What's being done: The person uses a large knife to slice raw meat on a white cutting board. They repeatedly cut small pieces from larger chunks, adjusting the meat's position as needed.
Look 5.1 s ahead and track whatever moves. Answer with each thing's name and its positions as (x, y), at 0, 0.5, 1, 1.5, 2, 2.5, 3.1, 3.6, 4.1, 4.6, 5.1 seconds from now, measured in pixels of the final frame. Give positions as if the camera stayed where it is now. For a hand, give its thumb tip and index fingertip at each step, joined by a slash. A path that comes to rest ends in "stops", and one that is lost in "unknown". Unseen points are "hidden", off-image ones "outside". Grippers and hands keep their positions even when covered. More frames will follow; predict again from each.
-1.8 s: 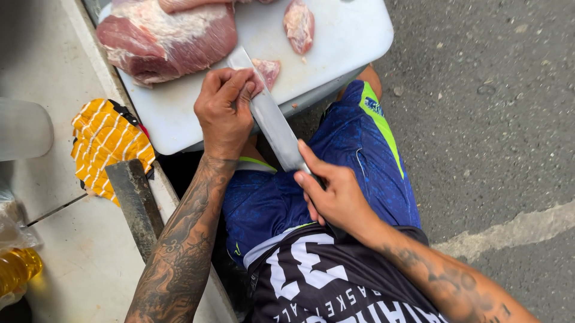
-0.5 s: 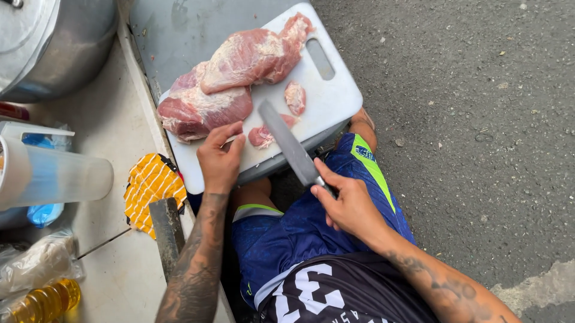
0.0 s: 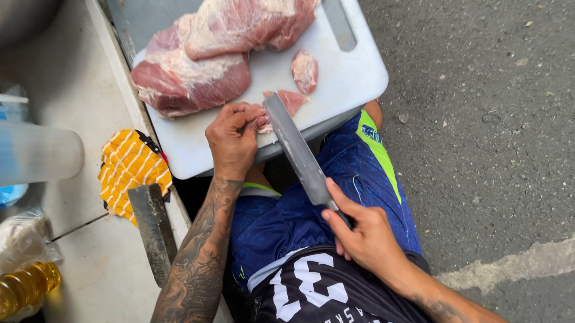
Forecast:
large knife with black handle: (303, 163) (299, 160) (283, 146) (318, 193) (374, 171) (343, 164) (302, 178) (297, 172) (282, 160) (270, 143) (315, 191)
small strip of red meat: (277, 109) (283, 102) (278, 100) (273, 109) (285, 117) (289, 129) (295, 122) (293, 116) (289, 117) (284, 114) (265, 126)
left hand: (263, 115)/(262, 109) (265, 110)/(264, 108) (263, 110)/(261, 106) (241, 128)/(252, 118) (275, 109)/(276, 110) (262, 151)/(268, 138) (263, 132)/(261, 132) (263, 125)/(262, 128) (260, 124)/(259, 126) (258, 124)/(255, 123) (223, 156)/(236, 150)
right hand: (327, 216)/(324, 182) (321, 208)/(320, 175) (304, 190)/(301, 160) (350, 243)/(342, 208) (393, 233)/(397, 192) (364, 228)/(368, 187) (331, 232)/(327, 197) (322, 229)/(319, 194) (305, 211)/(301, 177) (289, 188)/(288, 156) (342, 247)/(339, 209)

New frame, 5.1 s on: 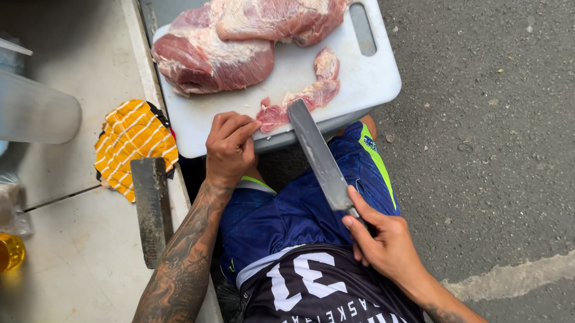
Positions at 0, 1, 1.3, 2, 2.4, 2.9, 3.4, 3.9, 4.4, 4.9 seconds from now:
large knife with black handle: (326, 170) (407, 146) (416, 132) (328, 137) (318, 169) (324, 163) (316, 155) (314, 154) (301, 148) (327, 178)
small strip of red meat: (290, 105) (302, 109) (279, 105) (296, 121) (312, 121) (317, 118) (314, 115) (312, 115) (307, 116) (306, 117)
left hand: (245, 128)/(260, 124) (302, 101)/(308, 88) (275, 99)/(284, 74) (270, 125)/(272, 115) (282, 121)/(281, 118) (284, 116)/(284, 121) (283, 113)/(284, 120) (278, 114)/(289, 117) (263, 121)/(283, 120) (251, 137)/(251, 126)
right hand: (347, 222)/(346, 189) (406, 205)/(421, 174) (414, 198)/(430, 163) (343, 195)/(344, 163) (340, 222)/(338, 190) (351, 215)/(345, 182) (344, 202)/(335, 168) (342, 198)/(335, 164) (319, 185)/(314, 155) (352, 232)/(348, 201)

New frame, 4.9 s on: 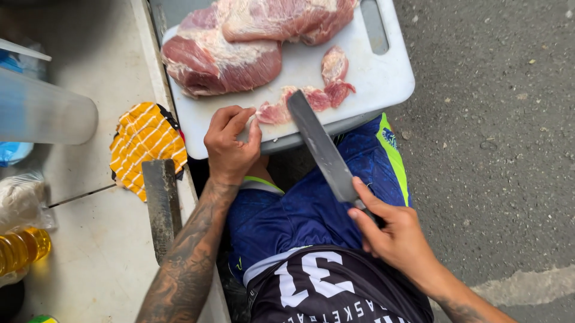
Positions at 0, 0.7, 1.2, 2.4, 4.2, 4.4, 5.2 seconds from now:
large knife with black handle: (329, 161) (330, 150) (325, 162) (409, 159) hidden (468, 172) (465, 171)
small strip of red meat: (308, 100) (293, 112) (307, 108) (304, 107) outside outside (361, 2)
left hand: (253, 120)/(253, 109) (262, 119)/(265, 112) (267, 126)/(275, 114) (270, 114)/(274, 115) (389, 0)/outside outside (345, 30)/(339, 47)
right hand: (353, 215)/(350, 184) (347, 203)/(350, 170) (345, 212)/(346, 179) (409, 218)/(427, 184) unknown

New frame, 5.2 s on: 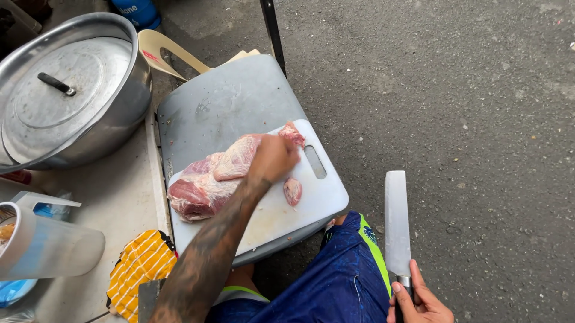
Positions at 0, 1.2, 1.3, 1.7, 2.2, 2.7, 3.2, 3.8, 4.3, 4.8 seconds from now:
large knife with black handle: (398, 238) (342, 232) (328, 236) (334, 228) (318, 223) (290, 226) (297, 218) (296, 215) (325, 212) (320, 213)
small fatty pink meat piece: (292, 191) (292, 222) (295, 228) (300, 202) (286, 210) (267, 218) (278, 213) (283, 217) (290, 200) (293, 202)
left hand: (289, 152)/(287, 162) (286, 217)/(290, 204) (296, 235)/(288, 230) (296, 202)/(294, 203) (279, 216)/(285, 214) (265, 222)/(269, 221) (276, 217)/(278, 212) (283, 222)/(286, 218) (294, 200)/(295, 199) (289, 208)/(288, 201)
right hand: (395, 284)/(413, 260) (349, 285)/(356, 254) (338, 286)/(343, 255) (337, 280)/(345, 250) (329, 272)/(331, 242) (313, 271)/(308, 239) (315, 266)/(314, 236) (310, 263)/(311, 232) (333, 265)/(338, 238) (330, 259)/(332, 235)

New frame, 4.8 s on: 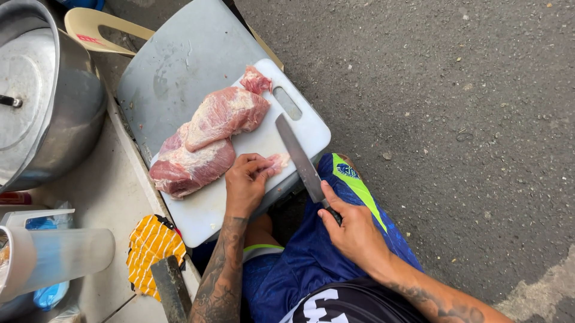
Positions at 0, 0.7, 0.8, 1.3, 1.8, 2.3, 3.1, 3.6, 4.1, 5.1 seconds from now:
large knife with black handle: (305, 169) (304, 193) (296, 179) (294, 183) (272, 150) (274, 162) (269, 171) (288, 198) (298, 183) (274, 177)
small fatty pink meat piece: (275, 164) (267, 164) (267, 161) (266, 159) (264, 155) (263, 153) (260, 156) (251, 162) (259, 165) (260, 169)
left hand: (274, 170)/(271, 163) (273, 163)/(270, 161) (272, 163)/(268, 161) (268, 157)/(266, 159) (267, 157)/(266, 158) (265, 157)/(264, 157) (264, 158)/(262, 155) (253, 163)/(248, 164) (258, 170)/(245, 168) (259, 176)/(257, 172)
right hand: (324, 213)/(322, 188) (328, 239)/(322, 210) (315, 218)/(310, 191) (312, 227)/(311, 198) (286, 186)/(287, 161) (292, 198)/(289, 172) (290, 209)/(285, 185) (317, 237)/(311, 211) (326, 226)/(320, 199) (297, 222)/(295, 192)

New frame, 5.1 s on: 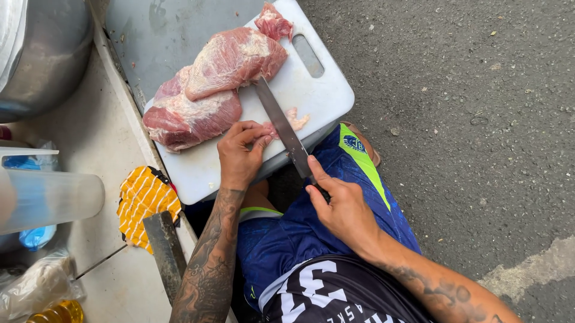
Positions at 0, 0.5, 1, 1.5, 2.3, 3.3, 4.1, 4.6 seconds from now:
large knife with black handle: (288, 139) (303, 169) (281, 143) (289, 154) (283, 147) (270, 136) (277, 162) (285, 172)
small fatty pink meat piece: (272, 128) (288, 127) (283, 128) (269, 131) (277, 126) (276, 124) (276, 119) (281, 131)
left hand: (270, 135)/(269, 131) (272, 137)/(274, 132) (270, 135)/(267, 133) (271, 134)/(267, 134) (266, 132)/(264, 133) (263, 132)/(261, 134) (256, 129)/(257, 125) (250, 146)/(251, 140)
right hand: (309, 190)/(310, 158) (326, 219)/(324, 200) (300, 185)/(296, 155) (310, 199)/(305, 170) (302, 194)/(301, 166) (284, 179)/(285, 153) (294, 207)/(293, 179) (306, 216)/(306, 186)

